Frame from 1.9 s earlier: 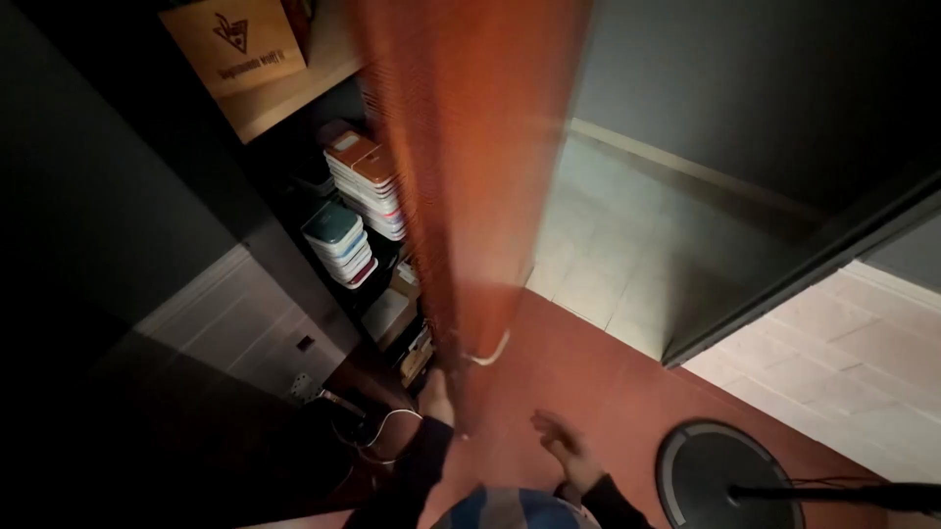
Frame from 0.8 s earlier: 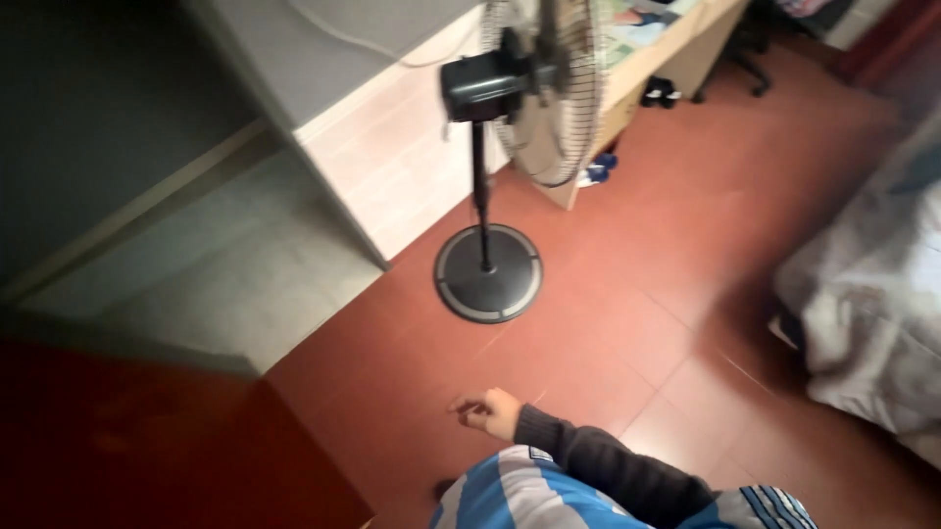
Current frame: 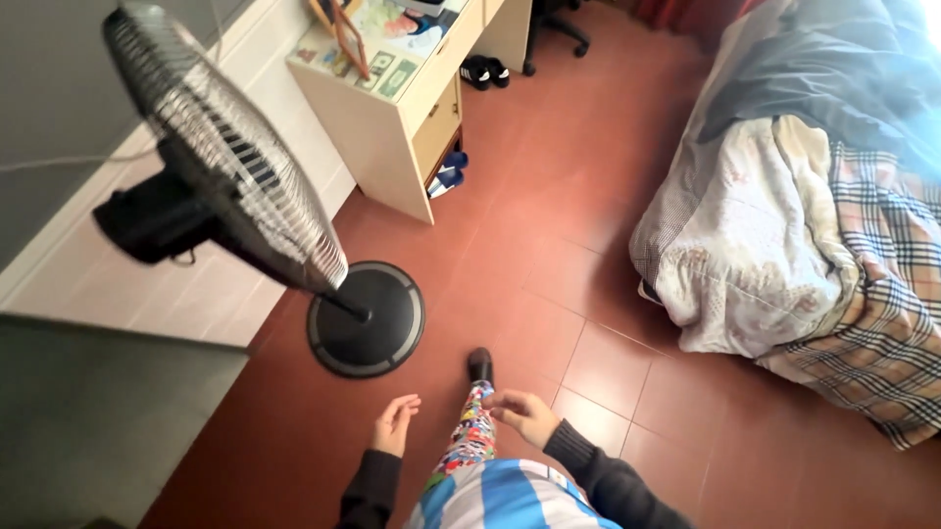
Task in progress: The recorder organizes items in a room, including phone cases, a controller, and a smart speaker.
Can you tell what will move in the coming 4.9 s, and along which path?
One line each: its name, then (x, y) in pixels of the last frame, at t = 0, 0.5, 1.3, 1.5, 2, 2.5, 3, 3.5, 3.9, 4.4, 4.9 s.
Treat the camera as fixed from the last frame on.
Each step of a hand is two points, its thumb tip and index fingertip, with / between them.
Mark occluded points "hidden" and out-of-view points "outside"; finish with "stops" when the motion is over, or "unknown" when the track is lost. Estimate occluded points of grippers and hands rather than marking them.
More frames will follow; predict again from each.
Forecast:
left hand: (406, 407)/(414, 397) (523, 251)/(534, 244) (570, 73)/(579, 71) (566, 54)/(574, 52) (551, 23)/(557, 19) (537, 7)/(535, 2) outside (542, 8)/(536, 13) outside outside (563, 22)/(557, 23)
right hand: (495, 416)/(485, 408) (558, 250)/(548, 244) (610, 52)/(602, 50) (605, 22)/(596, 22) outside outside outside outside outside outside outside

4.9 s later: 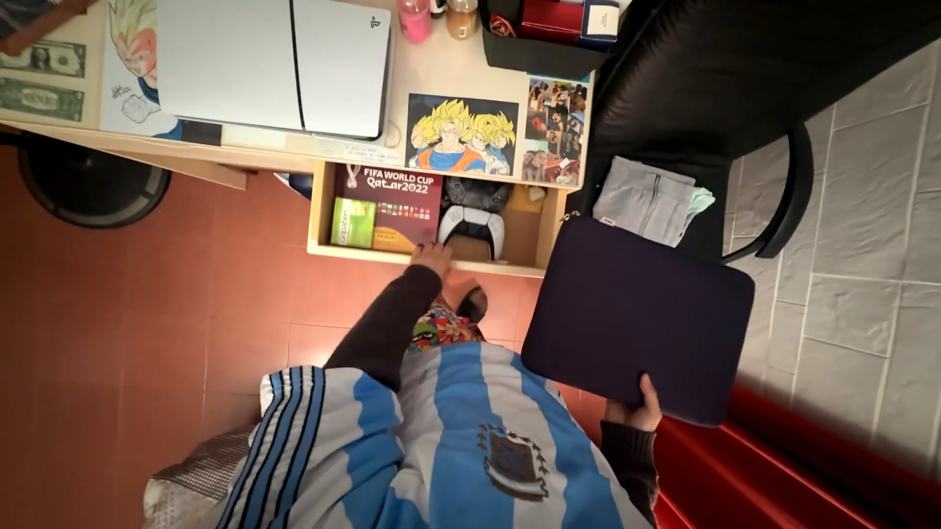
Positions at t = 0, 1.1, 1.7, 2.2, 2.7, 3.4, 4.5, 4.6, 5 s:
dark purple laptop sleeve: (640, 320) (630, 290) (623, 290) (625, 288) (629, 287) (633, 313) (627, 312) (627, 312) (612, 286)
light wooden desk drawer: (434, 228) (445, 208) stops
black camouflage game controller: (476, 193) (491, 191) (485, 207) (457, 102) (440, 83) (448, 98) stops
white game controller: (472, 226) (472, 226) (472, 226) (472, 226) (472, 226) (482, 237) (517, 127) (517, 127) (519, 117)
left hand: (446, 261)/(447, 252) (480, 212)/(482, 174) (483, 232)/(475, 195) (482, 136)/(441, 115) (466, 108)/(420, 93) (482, 231)/(490, 216) (523, 135)/(533, 141) (525, 136)/(531, 142) (514, 181)/(530, 141)
right hand: (645, 374)/(646, 350) (621, 374)/(627, 358) (620, 368)/(616, 352) (623, 362)/(617, 342) (621, 362)/(629, 342) (626, 390)/(629, 371) (616, 381)/(616, 362) (616, 381)/(615, 363) (606, 351)/(607, 334)

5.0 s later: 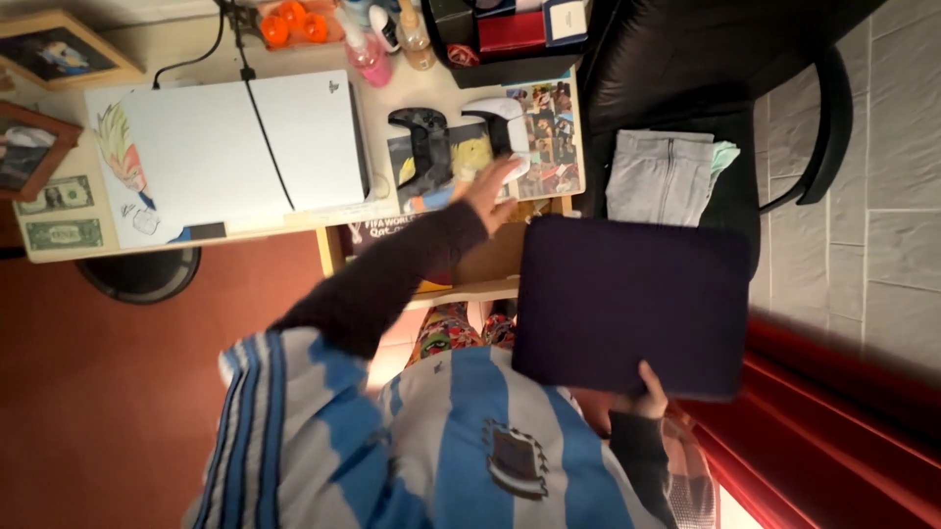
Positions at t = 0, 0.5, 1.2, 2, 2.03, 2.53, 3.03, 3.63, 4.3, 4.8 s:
dark purple laptop sleeve: (632, 306) (527, 297) (466, 270) (463, 250) (460, 251) (436, 245) (436, 245) hidden hidden hidden
light wooden desk drawer: (448, 269) (448, 269) (448, 269) (448, 269) (448, 269) (446, 269) (454, 236) (450, 247) (491, 287) (491, 287)
left hand: (512, 205)/(519, 161) (463, 307)/(456, 278) (418, 271)/(408, 256) (413, 253)/(396, 238) (404, 258)/(390, 243) (337, 282)/(329, 284) (361, 246)/(375, 245) (368, 227)/(371, 224) (407, 311)/(405, 298) (394, 415)/(389, 405)
right hand: (640, 365)/(640, 340) (610, 336)/(613, 304) (547, 264)/(548, 255) (554, 269)/(555, 259) (559, 273)/(557, 269) (566, 296)/(559, 291) (574, 231)/(566, 228) (562, 218)/(552, 214) (548, 247)/(535, 239) (468, 291)/(455, 286)

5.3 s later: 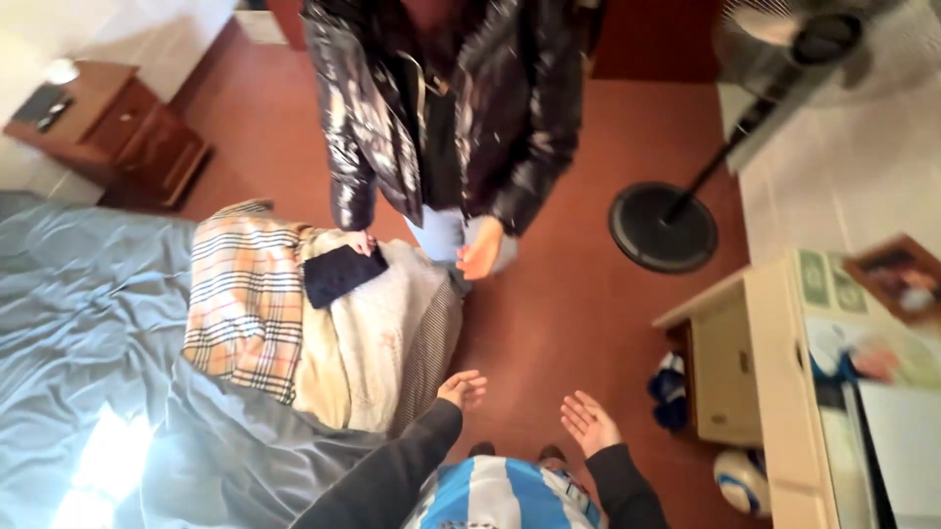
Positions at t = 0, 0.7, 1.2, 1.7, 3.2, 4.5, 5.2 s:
left hand: (468, 382)/(476, 371) (484, 361)/(489, 353) unknown

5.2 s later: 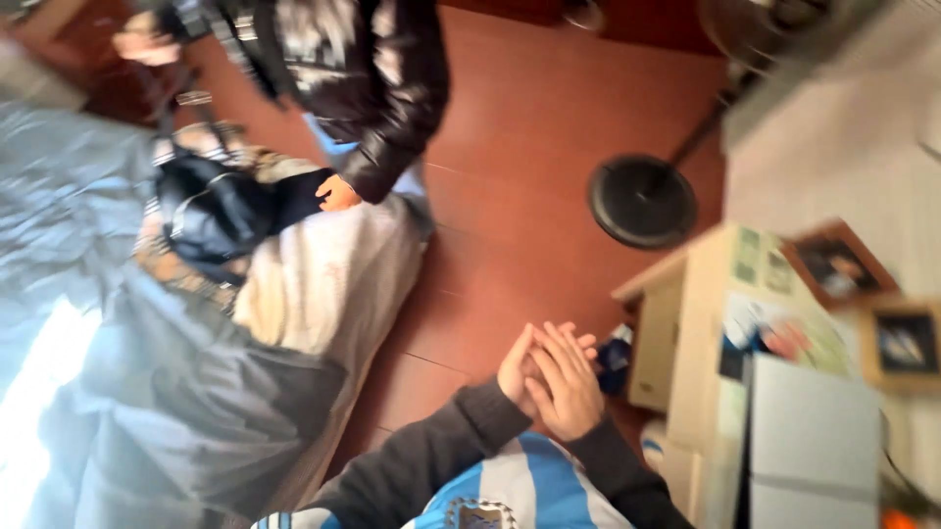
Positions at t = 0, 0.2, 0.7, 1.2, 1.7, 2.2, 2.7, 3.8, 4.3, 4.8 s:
left hand: (528, 326)/(576, 330) (502, 324)/(545, 322) (424, 309)/(440, 286) (431, 319)/(440, 302) (459, 309)/(465, 293) (473, 298)/(479, 285) (425, 248)/(442, 237) (447, 61)/(459, 63) outside outside
right hand: (534, 374)/(535, 344) (499, 356)/(493, 329) (477, 283)/(466, 276) (486, 301)/(469, 294) (520, 263)/(501, 239) (547, 223)/(528, 211) (506, 190)/(487, 196) (498, 18)/(483, 30) outside outside

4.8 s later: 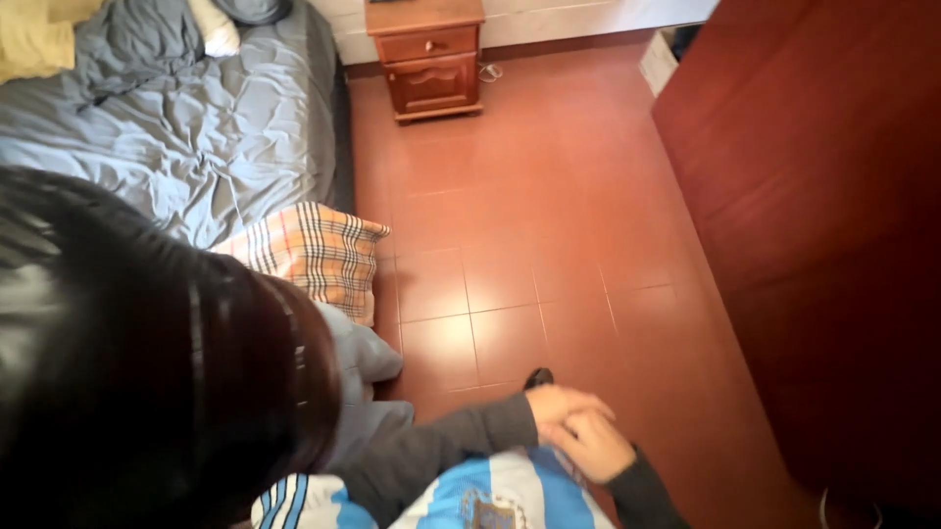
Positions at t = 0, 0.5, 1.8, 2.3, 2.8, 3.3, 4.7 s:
left hand: (575, 445)/(608, 417) (636, 278)/(657, 255) outside outside outside outside outside
right hand: (546, 425)/(561, 448) (598, 288)/(609, 287) outside outside outside outside outside

